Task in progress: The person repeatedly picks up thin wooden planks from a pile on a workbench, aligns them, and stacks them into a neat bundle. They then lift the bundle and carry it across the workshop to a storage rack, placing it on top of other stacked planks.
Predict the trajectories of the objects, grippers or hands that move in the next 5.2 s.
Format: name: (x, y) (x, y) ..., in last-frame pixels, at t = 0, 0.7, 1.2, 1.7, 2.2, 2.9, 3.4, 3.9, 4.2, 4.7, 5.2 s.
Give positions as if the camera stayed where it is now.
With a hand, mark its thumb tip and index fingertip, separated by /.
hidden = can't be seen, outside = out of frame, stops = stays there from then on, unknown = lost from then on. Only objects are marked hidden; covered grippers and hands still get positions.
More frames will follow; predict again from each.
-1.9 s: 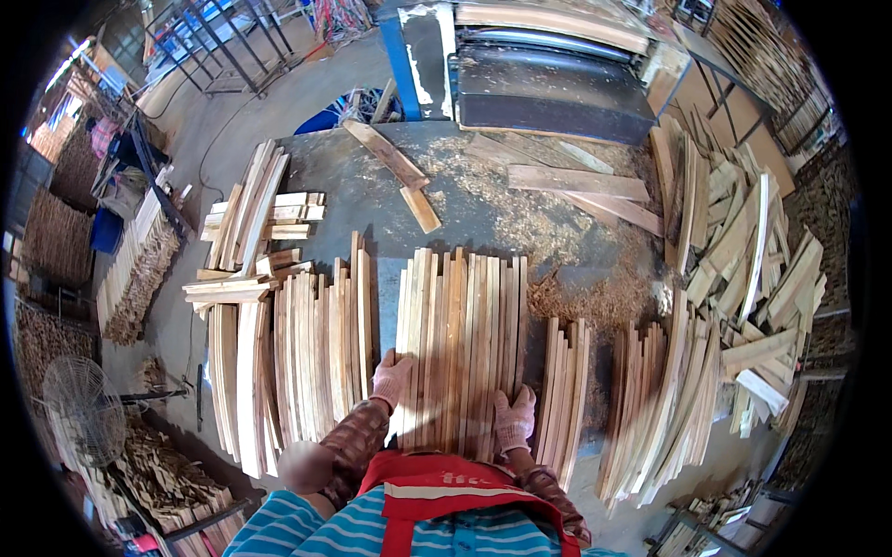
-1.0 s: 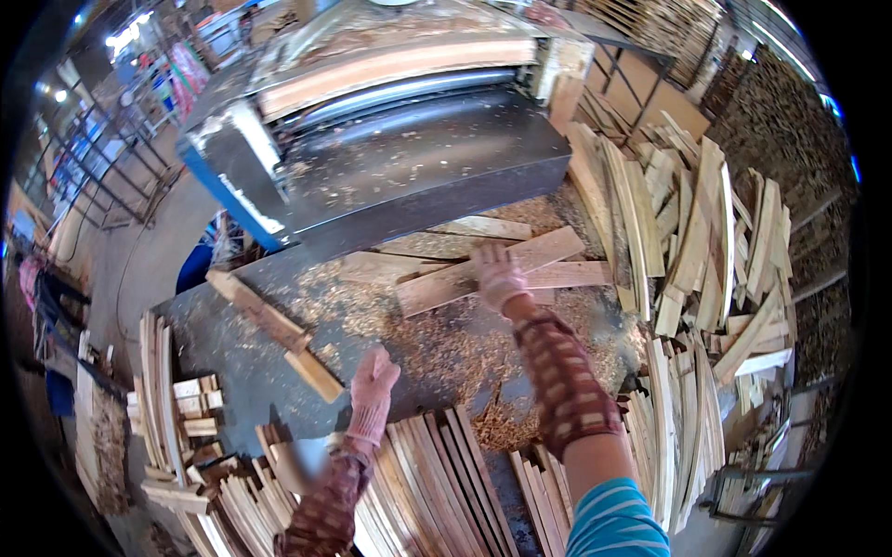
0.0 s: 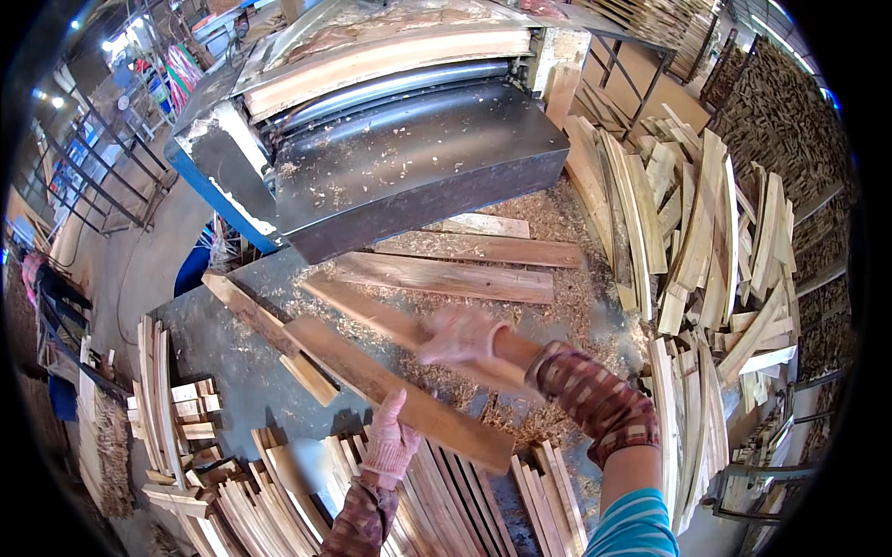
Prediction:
reddish-brown wooden plank: (397, 393) (370, 423) (363, 404) (365, 405) (364, 421) (362, 511) (356, 535) (345, 535) (334, 532) (383, 519) (318, 534)
pinkish-brown wooden plank: (415, 334) (380, 402) (372, 400) (377, 399) (378, 416) (378, 505) (378, 506) (378, 508) (345, 522) (391, 487) (327, 526)
brown plank with a dark knot: (443, 277) (406, 291) (387, 394) (390, 393) (395, 405) (398, 478) (388, 481) (395, 471) (395, 477) (398, 493) (401, 513)
tan wooden plank: (477, 249) (477, 249) (477, 249) (465, 250) (483, 349) (409, 493) (349, 510) stops
left hand: (398, 391)/(410, 382) (361, 403)/(387, 392) (383, 401)/(394, 394) (382, 415)/(388, 407) (386, 417)/(384, 410) (385, 510)/(386, 492) (361, 528)/(370, 502) (353, 525)/(363, 502) (346, 519)/(348, 505) (401, 518)/(398, 503) (377, 543)/(353, 506)
right hand: (432, 350)/(446, 339) (477, 335)/(492, 307) (431, 447)/(450, 416) (542, 262)/(547, 240) (520, 381)/(527, 369) (459, 538)/(462, 512) outside/(431, 528) outside/(440, 516) outside/(420, 533) (438, 551)/(455, 514) outside/(414, 538)

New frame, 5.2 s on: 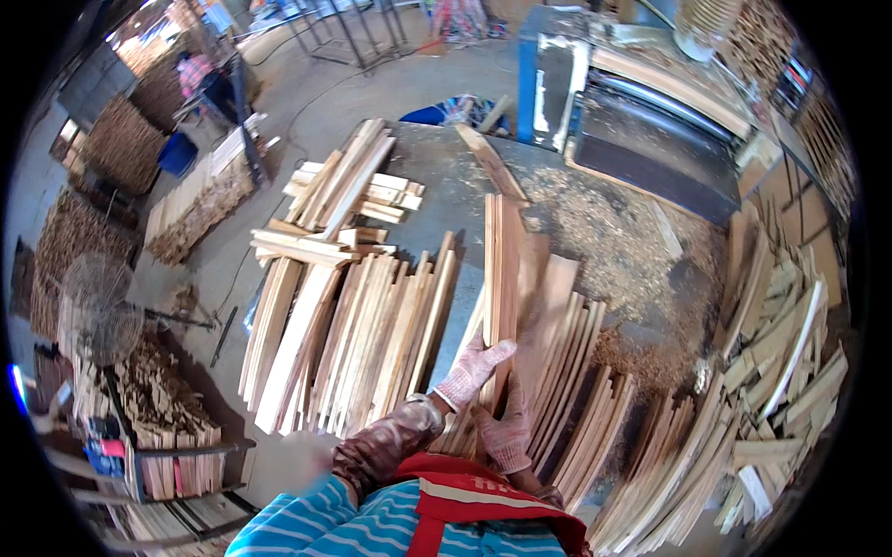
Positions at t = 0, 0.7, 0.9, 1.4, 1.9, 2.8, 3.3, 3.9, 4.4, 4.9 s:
reddish-brown wooden plank: (498, 299) (392, 341) (378, 346) (358, 354) (349, 359) (332, 366) (337, 364) (354, 355) (411, 350) (416, 355)
pinkish-brown wooden plank: (507, 299) (399, 340) (385, 345) (363, 355) (354, 359) (336, 366) (341, 365) (358, 356) (415, 352) (421, 356)
brown plank with a dark knot: (544, 334) (537, 352) stops
long pale yellow plank: (436, 323) (436, 323) (436, 323) (428, 336) (438, 339) (433, 342) (435, 345) (440, 340) (529, 386) (515, 390)
left hand: (512, 345)/(497, 320) (402, 360)/(394, 343) (388, 365)/(380, 347) (367, 384)/(364, 363) (355, 385)/(353, 367) (339, 388)/(339, 370) (344, 384)/(345, 367) (357, 377)/(361, 358) (415, 363)/(419, 355) (423, 380)/(422, 364)
right hand: (477, 409)/(515, 374) (516, 410)/(531, 390) (493, 416)/(503, 398) (414, 363)/(433, 361) (425, 364)/(434, 363) (414, 365)/(435, 359) (429, 366)/(440, 363) (435, 364)/(438, 353) (512, 401)/(510, 386) (519, 393)/(519, 382)

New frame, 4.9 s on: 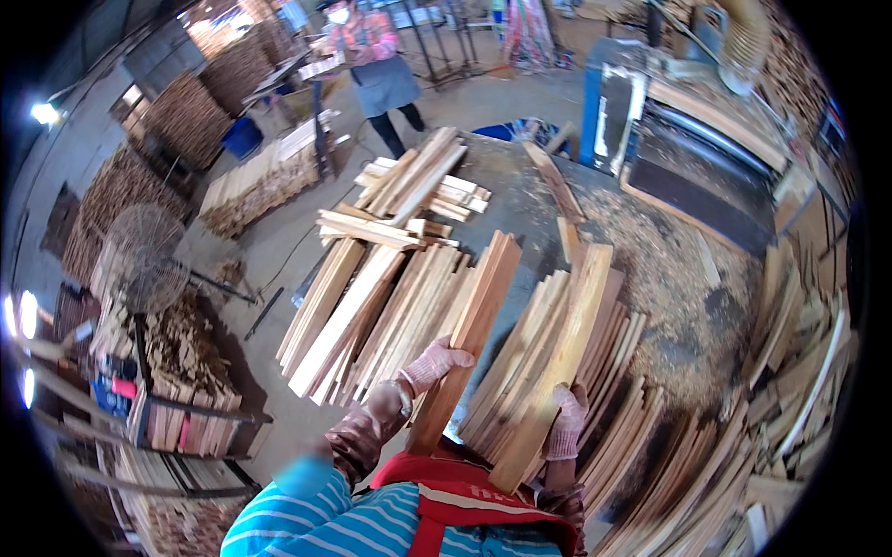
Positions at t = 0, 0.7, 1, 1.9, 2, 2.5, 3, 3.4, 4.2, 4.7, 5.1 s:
reddish-brown wooden plank: (467, 338) (316, 334) (316, 332) (304, 334) (303, 335) (303, 335) (298, 316) (309, 312) (297, 351) (288, 371) (289, 365)
pinkish-brown wooden plank: (471, 340) (320, 333) (318, 332) (306, 334) (305, 335) (305, 335) (299, 317) (309, 312) (299, 351) (290, 371) (291, 365)
long pale yellow plank: (560, 369) (367, 335) (341, 331) (340, 329) (338, 329) (344, 319) stops
left hand: (470, 361)/(470, 349) (316, 353)/(325, 342) (311, 347)/(324, 343) (301, 344)/(315, 344) (299, 344)/(312, 345) (299, 344)/(312, 344) (294, 330)/(310, 328) (303, 330)/(321, 321) (295, 379)/(313, 356) (291, 401)/(304, 374) (293, 397)/(305, 366)
right hand: (558, 387)/(559, 378) (374, 363)/(392, 339) (340, 363)/(368, 344) (354, 345)/(359, 350) (355, 344)/(360, 350) (362, 354)/(366, 355) (388, 356)/(394, 355) (393, 357)/(400, 356) (419, 378)/(423, 374) (423, 381)/(427, 380) (389, 400)/(393, 396)

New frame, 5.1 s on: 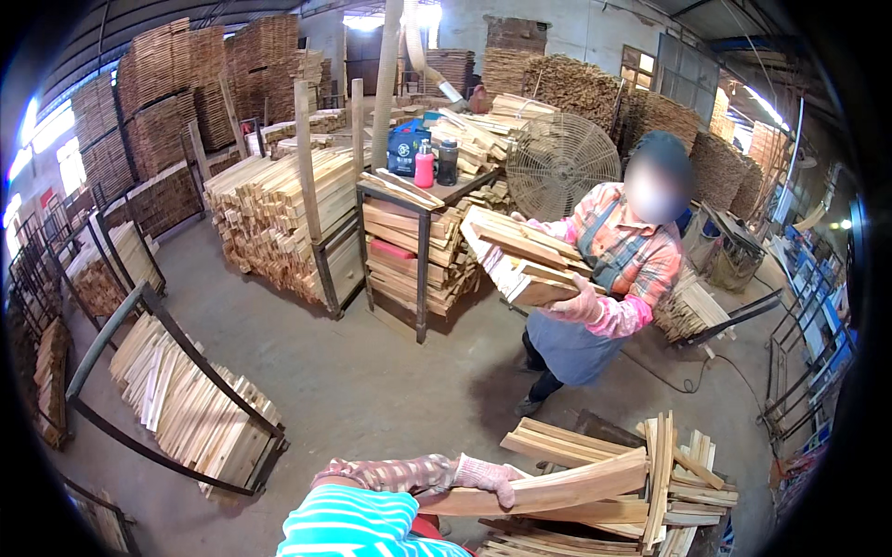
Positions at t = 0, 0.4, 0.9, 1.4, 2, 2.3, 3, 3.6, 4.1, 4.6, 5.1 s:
reddish-brown wooden plank: (541, 489) (573, 512) (574, 507) (571, 517) (577, 527) (578, 555) outside outside outside outside outside
pinkish-brown wooden plank: (541, 492) (571, 518) (571, 516) (568, 527) (588, 542) outside outside outside outside outside outside
left hand: (507, 509)/(536, 498) (534, 526)/(569, 518) (529, 528)/(564, 518) (529, 537)/(560, 527) (537, 537)/(550, 536) outside outside outside outside outside outside
right hand: (490, 555)/(493, 555) (489, 544)/(489, 545) (489, 535)/(485, 537) (494, 536)/(489, 539) outside outside outside outside unknown

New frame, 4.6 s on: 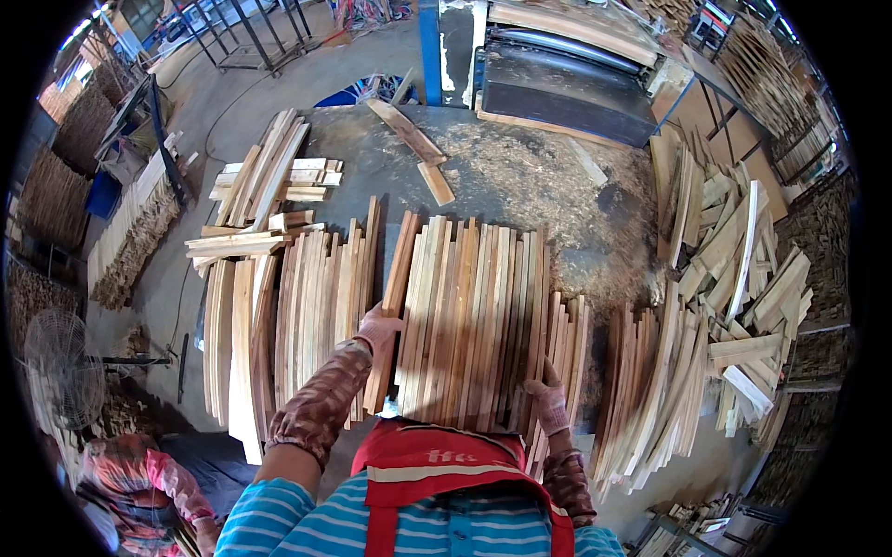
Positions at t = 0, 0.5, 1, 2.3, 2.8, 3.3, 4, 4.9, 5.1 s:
reddish-brown wooden plank: (390, 312) (398, 314) (400, 312) (467, 300) (493, 307) (540, 315) (523, 315) stops
pinkish-brown wooden plank: (394, 312) (404, 315) (406, 315) (461, 301) (486, 309) (533, 322) hidden hidden hidden
brown plank with a dark knot: (537, 327) (531, 329) (533, 330) (553, 336) (556, 336) (568, 323) (539, 323) stops
tan wooden plank: (528, 327) (520, 326) (522, 326) (549, 331) (553, 329) (565, 316) (532, 322) (542, 316) (535, 317)
pale plank with a dark knot: hidden hidden hidden hidden hidden hidden (408, 317) (388, 299) (384, 305)
left hand: (400, 324)/(392, 304) (408, 318)/(399, 313) (410, 320)/(401, 314) (458, 299)/(450, 299) (485, 306)/(472, 297) (534, 329)/(515, 311) (408, 333)/(405, 331) (384, 325)/(386, 319) (378, 327)/(378, 324)
right hand: (529, 383)/(543, 356) (520, 376)/(532, 347) (518, 372)/(531, 350) (533, 369)/(531, 366) (539, 370)/(536, 367) (547, 356)/(546, 346) (593, 252)/(589, 238) (598, 242)/(589, 235) (596, 245)/(579, 242)

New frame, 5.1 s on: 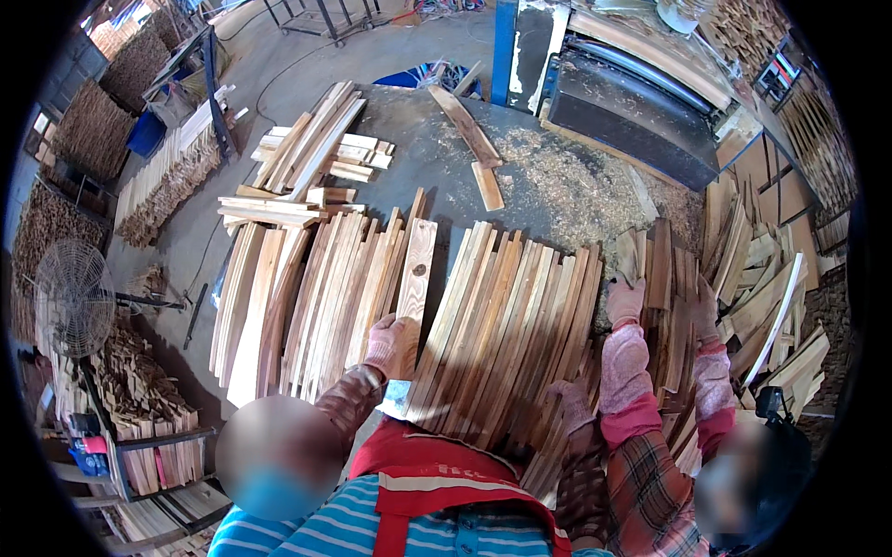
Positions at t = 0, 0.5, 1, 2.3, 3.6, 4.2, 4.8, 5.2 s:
brown plank with a dark knot: (571, 345) (572, 347) (571, 349) (554, 351) (553, 353) (561, 357) (570, 352) (516, 311)
pale plank with a dark knot: (413, 298) (410, 298) (414, 302) (414, 308) (414, 316) (416, 319) (420, 319) (444, 331)
left hand: (402, 320)/(403, 316) (402, 320)/(407, 321) (404, 323)/(409, 325) (423, 337)/(408, 332) (431, 348)/(404, 332) (433, 350)/(407, 334) (435, 347)/(416, 340) (450, 365)/(436, 354)
right hand: (640, 281)/(625, 274) (640, 295)/(605, 288) (615, 331)/(593, 320) (529, 383)/(537, 364) (535, 373)/(563, 372) (541, 373)/(572, 369) (565, 380)/(565, 383) (516, 342)/(515, 338)

